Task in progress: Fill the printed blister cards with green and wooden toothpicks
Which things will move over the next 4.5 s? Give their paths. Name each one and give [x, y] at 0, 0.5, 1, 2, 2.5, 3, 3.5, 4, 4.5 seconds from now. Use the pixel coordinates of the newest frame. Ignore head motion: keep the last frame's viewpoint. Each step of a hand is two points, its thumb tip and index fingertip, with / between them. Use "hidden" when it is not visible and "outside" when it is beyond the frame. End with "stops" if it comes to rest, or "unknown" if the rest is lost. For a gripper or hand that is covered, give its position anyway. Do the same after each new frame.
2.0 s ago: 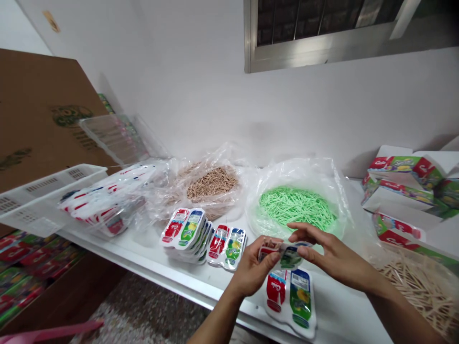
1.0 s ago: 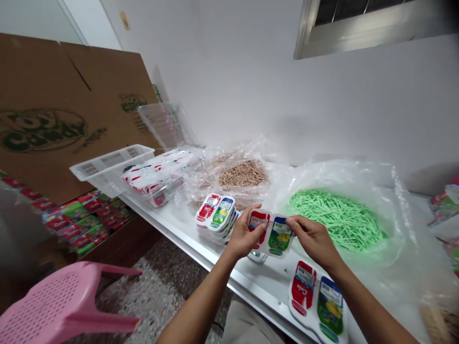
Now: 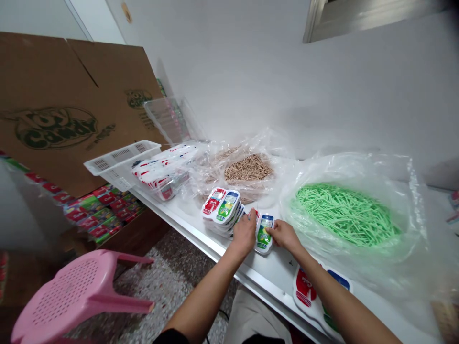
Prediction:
red and green printed twin pouch: [320, 294] [320, 294] [316, 275] [324, 260] [306, 239] [308, 195] [351, 184] [350, 194] [343, 198]
bunch of green toothpicks: hidden hidden hidden hidden hidden hidden [371, 214] [366, 209] [357, 219]
left hand: [252, 226]/[254, 211] [300, 259]/[287, 249] [304, 258]/[302, 262] [344, 260]/[335, 257] [319, 233]/[313, 230] [308, 190]/[305, 196] [352, 186]/[350, 193] [345, 192]/[347, 199] [343, 198]/[343, 206]
right hand: [268, 229]/[271, 232] [298, 221]/[299, 227] [334, 256]/[337, 240] [360, 228]/[358, 240] [330, 224]/[331, 221] [358, 213]/[358, 217] [365, 212]/[362, 214] [368, 206]/[353, 208] [362, 226]/[360, 229]

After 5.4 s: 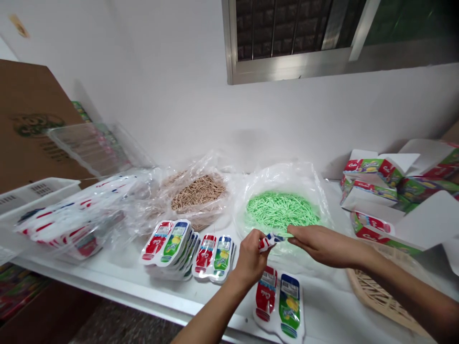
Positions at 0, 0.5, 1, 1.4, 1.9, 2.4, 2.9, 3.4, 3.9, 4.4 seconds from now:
red and green printed twin pouch: [269, 242] [273, 253] [268, 272] [269, 280] [274, 284] [274, 283] [276, 287] [274, 285] [260, 262] [264, 260]
bunch of green toothpicks: [285, 235] [286, 246] [275, 239] [271, 241] [277, 243] [278, 244] [278, 245] [278, 245] hidden hidden
left hand: [270, 242]/[266, 245] [262, 255]/[273, 253] [278, 254]/[277, 262] [277, 255]/[281, 256] [283, 259]/[286, 265] [283, 261]/[284, 265] [284, 262]/[287, 266] [278, 260]/[279, 265] [272, 258]/[267, 250] [275, 255]/[270, 248]
right hand: [290, 242]/[296, 247] [292, 254]/[293, 255] [278, 243]/[281, 245] [281, 243]/[289, 255] [282, 242]/[285, 253] [281, 243]/[281, 248] [281, 243]/[279, 245] [292, 238]/[287, 238] [291, 233]/[293, 231] [299, 219]/[292, 209]

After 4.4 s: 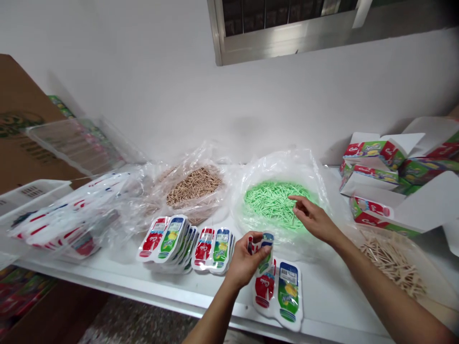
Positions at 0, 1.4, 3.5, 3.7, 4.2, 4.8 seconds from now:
red and green printed twin pouch: [260, 252] [301, 248] [356, 209] [354, 209] [306, 229] [297, 237]
bunch of wooden toothpicks: hidden hidden [402, 238] [367, 234] [338, 234] [322, 235]
left hand: [271, 247]/[266, 239] [301, 248]/[298, 250] [353, 205]/[354, 210] [351, 206]/[353, 211] [303, 226]/[304, 233] [298, 238]/[297, 242]
right hand: [296, 208]/[289, 198] [373, 267]/[361, 261] [396, 240]/[392, 243] [369, 250]/[360, 252] [344, 239]/[345, 248] [312, 243]/[308, 246]

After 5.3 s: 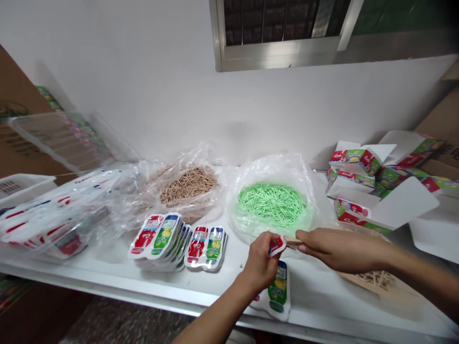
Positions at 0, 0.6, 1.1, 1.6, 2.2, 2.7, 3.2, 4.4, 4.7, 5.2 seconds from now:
red and green printed twin pouch: [276, 250] [279, 275] [281, 276] [278, 281] [277, 282] [279, 284] [283, 285] [291, 256] [294, 259] [259, 252]
bunch of wooden toothpicks: [292, 241] [278, 238] [273, 231] [276, 233] [274, 232] [273, 235] [277, 237] hidden hidden hidden
left hand: [277, 249]/[280, 248] [279, 245]/[280, 257] [275, 244]/[277, 255] [278, 245]/[278, 257] [275, 244]/[278, 256] [275, 247]/[280, 256] [277, 248]/[279, 262] [292, 254]/[283, 247] [296, 266]/[286, 254] [254, 258]/[251, 244]
right hand: [299, 248]/[308, 256] [283, 240]/[279, 236] [280, 237]/[287, 248] [279, 234]/[279, 241] [277, 232]/[274, 237] [277, 231]/[273, 228] [284, 233]/[279, 235] [359, 219]/[356, 213] [302, 242]/[296, 239] [279, 255]/[268, 253]

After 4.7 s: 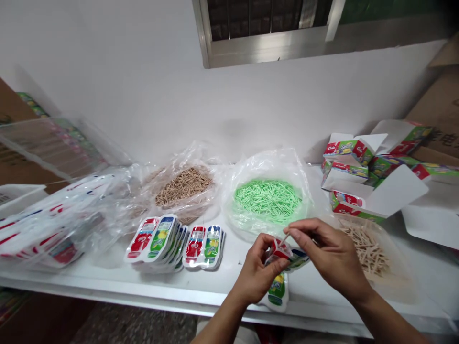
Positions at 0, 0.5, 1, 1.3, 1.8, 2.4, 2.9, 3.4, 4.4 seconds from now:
red and green printed twin pouch: [286, 253] [252, 249] [210, 245] [206, 250] [204, 246] stops
red and green printed twin pouch: [268, 281] [268, 281] [268, 281] [268, 281] [268, 281] [264, 276] [257, 270] [267, 265] [226, 243]
left hand: [288, 260]/[279, 249] [247, 255]/[245, 242] [206, 229]/[202, 213] [204, 234]/[202, 219] [220, 239]/[219, 236] [249, 262]/[247, 266] [245, 257]/[250, 251] [271, 257]/[271, 252] [230, 233]/[232, 234]
right hand: [292, 236]/[287, 234] [272, 251]/[262, 249] [217, 236]/[219, 240] [213, 239]/[218, 240] [223, 231]/[228, 229] [272, 242]/[273, 243] [271, 253]/[271, 250] [273, 248]/[279, 254] [260, 209]/[259, 203]

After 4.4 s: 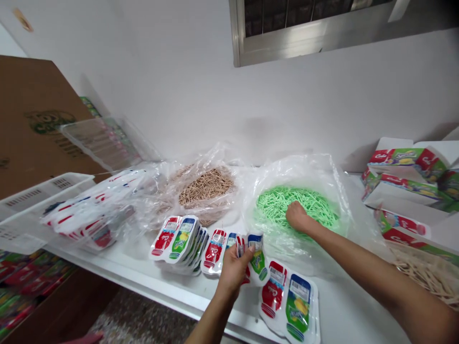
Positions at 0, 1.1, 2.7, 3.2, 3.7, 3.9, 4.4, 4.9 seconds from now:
red and green printed twin pouch: [250, 257] [300, 196] [275, 191] [280, 203] [285, 216] [282, 227] [282, 241] [282, 249]
bunch of green toothpicks: hidden hidden [310, 215] [308, 213] [310, 221] [311, 224] [302, 234] [299, 241]
left hand: [255, 246]/[256, 247] [297, 202]/[300, 203] [275, 191]/[277, 193] unknown
right hand: [284, 219]/[284, 212] [310, 224]/[309, 226] [308, 215]/[309, 217] [317, 200]/[304, 206] [307, 224]/[302, 229] [310, 229]/[304, 231] [306, 243]/[298, 238] [304, 251]/[308, 253]

